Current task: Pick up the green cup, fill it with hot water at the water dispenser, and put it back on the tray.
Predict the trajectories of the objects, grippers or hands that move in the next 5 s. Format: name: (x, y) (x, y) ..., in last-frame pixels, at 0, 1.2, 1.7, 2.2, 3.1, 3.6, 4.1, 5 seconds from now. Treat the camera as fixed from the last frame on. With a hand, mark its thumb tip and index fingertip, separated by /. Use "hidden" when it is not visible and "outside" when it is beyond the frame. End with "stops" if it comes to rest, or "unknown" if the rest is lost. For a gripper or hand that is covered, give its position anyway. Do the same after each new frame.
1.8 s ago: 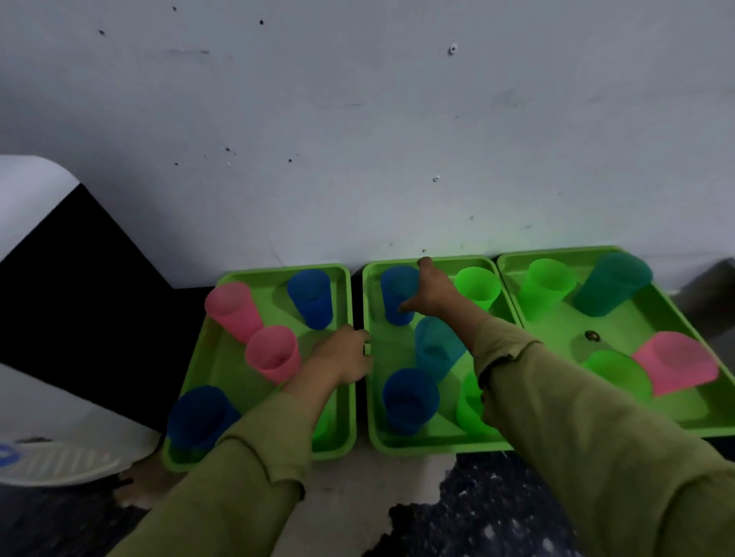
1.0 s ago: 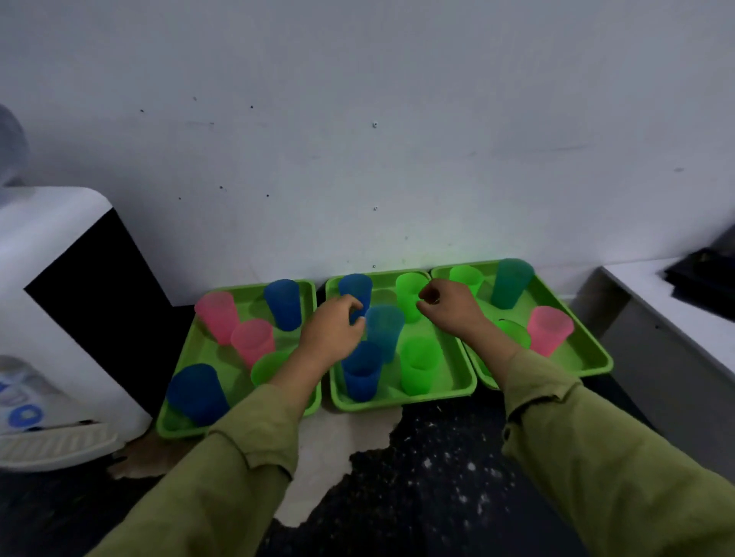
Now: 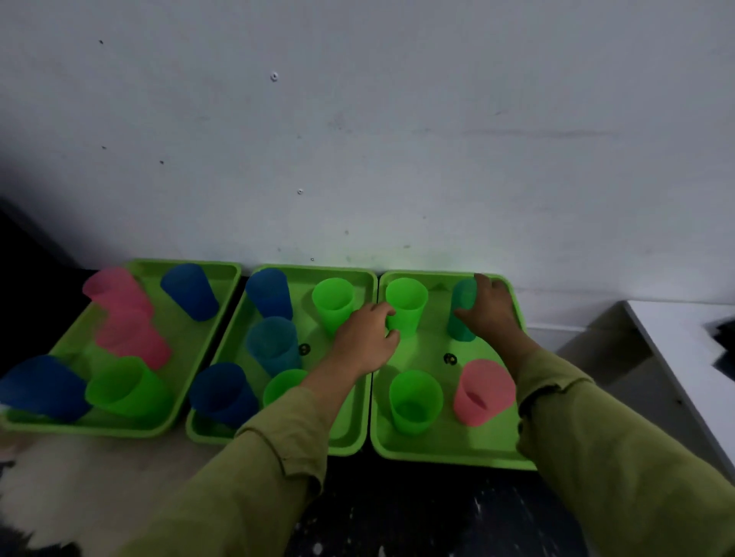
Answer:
dark teal-green plastic cup: (464, 309) (132, 327) outside outside outside outside outside outside
left hand: (398, 325)/(394, 306) (116, 369)/(119, 300) outside outside outside outside outside outside
right hand: (456, 311)/(480, 277) (65, 338)/(137, 281) outside outside outside outside outside outside

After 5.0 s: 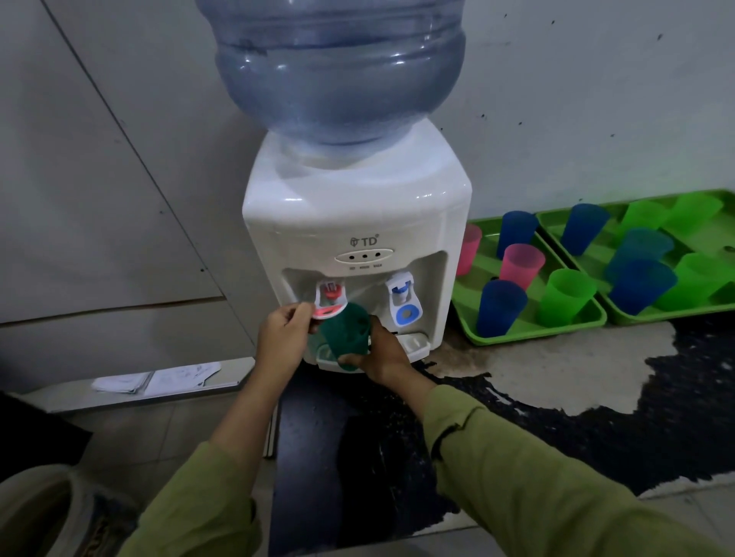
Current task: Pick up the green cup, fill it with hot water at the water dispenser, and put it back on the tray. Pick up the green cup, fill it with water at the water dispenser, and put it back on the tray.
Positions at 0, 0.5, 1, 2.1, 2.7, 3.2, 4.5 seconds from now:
dark teal-green plastic cup: (347, 335) (347, 335) (348, 335) (350, 338) (353, 340) (374, 363) outside
red hot water tap lever: (330, 307) (329, 308) (330, 308) (338, 316) stops
left hand: (309, 306)/(323, 321) (312, 304)/(322, 317) (309, 305)/(322, 315) (323, 316)/(328, 332) (328, 319)/(327, 329) (336, 345)/(341, 351) (705, 218)/(694, 220)
right hand: (338, 357)/(359, 321) (338, 358)/(359, 321) (339, 357)/(360, 322) (339, 357)/(359, 320) (340, 359)/(361, 325) (369, 390)/(384, 348) outside

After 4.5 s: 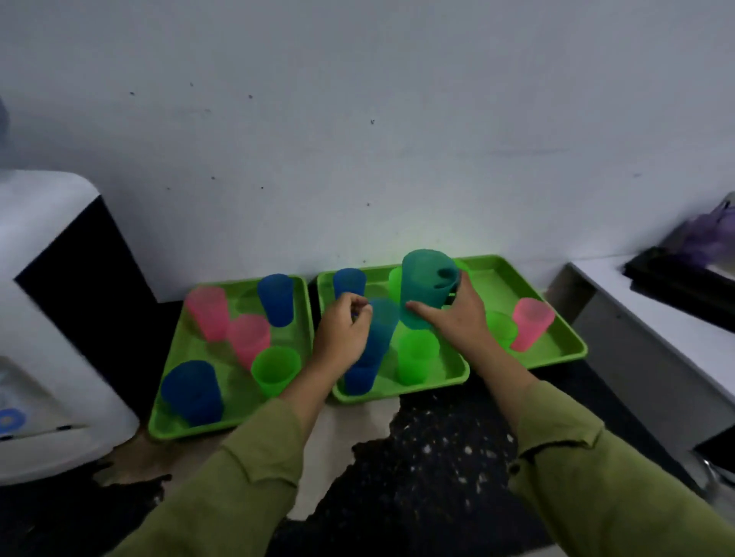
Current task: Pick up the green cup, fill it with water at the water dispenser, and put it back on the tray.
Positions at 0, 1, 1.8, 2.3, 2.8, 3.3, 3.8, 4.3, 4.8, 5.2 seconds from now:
dark teal-green plastic cup: (426, 287) (491, 270) (489, 276) stops
bright green plastic cup: (452, 280) (452, 280) (452, 280) (448, 281) (423, 247) (316, 312) (171, 423) (65, 468) (55, 439) (51, 435)
left hand: (367, 305)/(365, 304) (467, 317)/(451, 310) (461, 310)/(447, 306) (443, 286)/(430, 278) (408, 283)/(389, 255) (324, 336)/(301, 301) (173, 451)/(147, 420) (57, 491)/(34, 461) (45, 466)/(27, 423) (26, 464)/(18, 418)
right hand: (405, 305)/(436, 275) (487, 275)/(503, 258) (482, 271)/(498, 243) (448, 283)/(455, 254) (412, 241)/(435, 213) (293, 301)/(326, 262) (208, 382)/(221, 367) (65, 404)/(108, 363) (79, 427)/(101, 398) (20, 481)/(61, 430)

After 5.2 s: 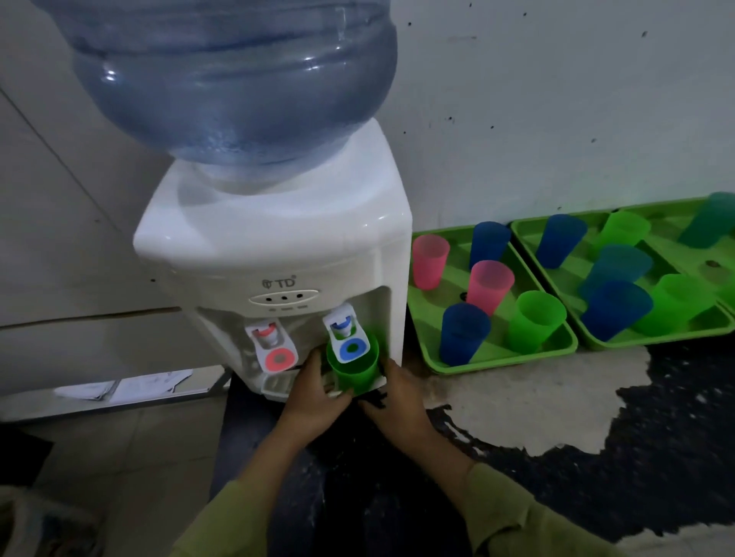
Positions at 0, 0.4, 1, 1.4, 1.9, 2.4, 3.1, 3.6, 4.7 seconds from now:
bright green plastic cup: (355, 365) (362, 363) (362, 366) (359, 363) (358, 362) (359, 363) (364, 365) (365, 374) (708, 310)
left hand: (358, 388)/(339, 349) (337, 365)/(335, 353) (330, 360)/(326, 377) (313, 349)/(320, 368) (312, 347)/(318, 366) (313, 352)/(319, 371) (332, 351)/(325, 358) (326, 363)/(324, 363) (624, 363)/(613, 358)
right hand: (356, 401)/(369, 362) (345, 387)/(362, 349) (346, 391)/(366, 346) (346, 390)/(369, 346) (346, 392)/(368, 349) (346, 390)/(369, 347) (346, 390)/(367, 348) (351, 398)/(372, 364) (691, 342)/(705, 305)

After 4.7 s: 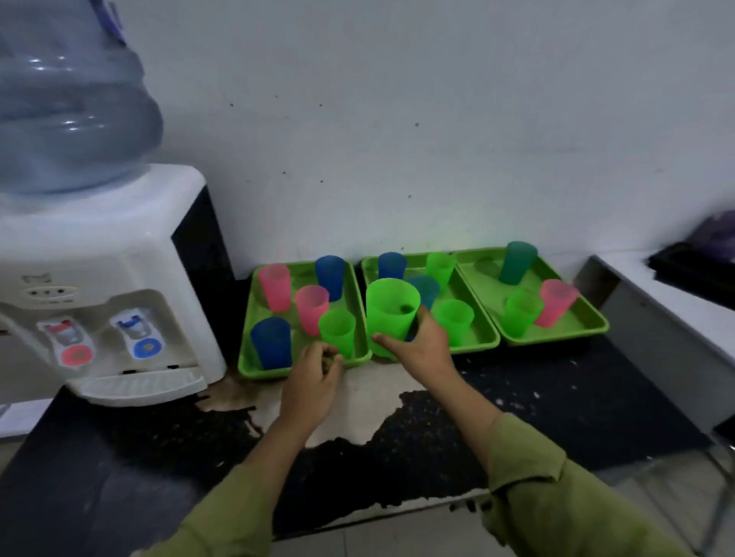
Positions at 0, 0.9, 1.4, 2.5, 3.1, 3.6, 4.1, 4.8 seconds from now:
bright green plastic cup: (390, 315) (494, 248) (486, 264) stops
bright green plastic cup: (520, 312) (520, 312) (520, 312) (518, 313) (481, 260) (343, 290) (245, 364) (164, 393)
left hand: (338, 356)/(336, 353) (450, 262)/(445, 258) (464, 267)/(458, 263) (543, 322)/(505, 288) (507, 262)/(474, 237) (361, 292)/(334, 262) (260, 353)/(231, 331) (166, 378)/(147, 365)
right hand: (372, 337)/(398, 313) (485, 257)/(503, 245) (484, 277)/(492, 261) (535, 278)/(531, 277) (513, 236)/(507, 234) (380, 272)/(382, 263) (275, 304)/(277, 293) (159, 303)/(179, 273)

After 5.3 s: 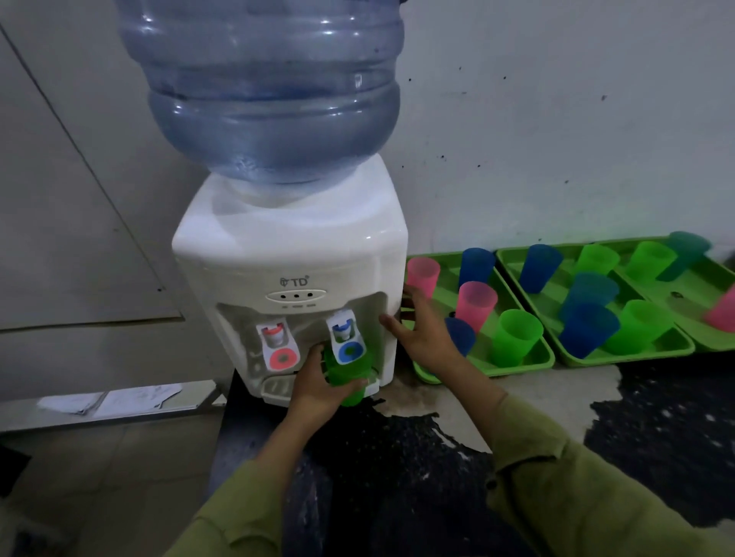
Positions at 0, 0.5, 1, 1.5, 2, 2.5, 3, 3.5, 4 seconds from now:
left hand: (366, 381)/(341, 347) (361, 384)/(334, 345) (357, 381)/(335, 350) (360, 381)/(335, 347) (361, 377)/(330, 343) (361, 378)/(328, 339) (361, 379)/(330, 342) stops
right hand: (379, 313)/(391, 287) (384, 348)/(396, 331) (361, 345)/(363, 345) (367, 336)/(374, 354) (391, 252)/(395, 215) (384, 245)/(390, 214) (384, 244)/(389, 212) (383, 248)/(395, 215) (360, 338)/(371, 354)

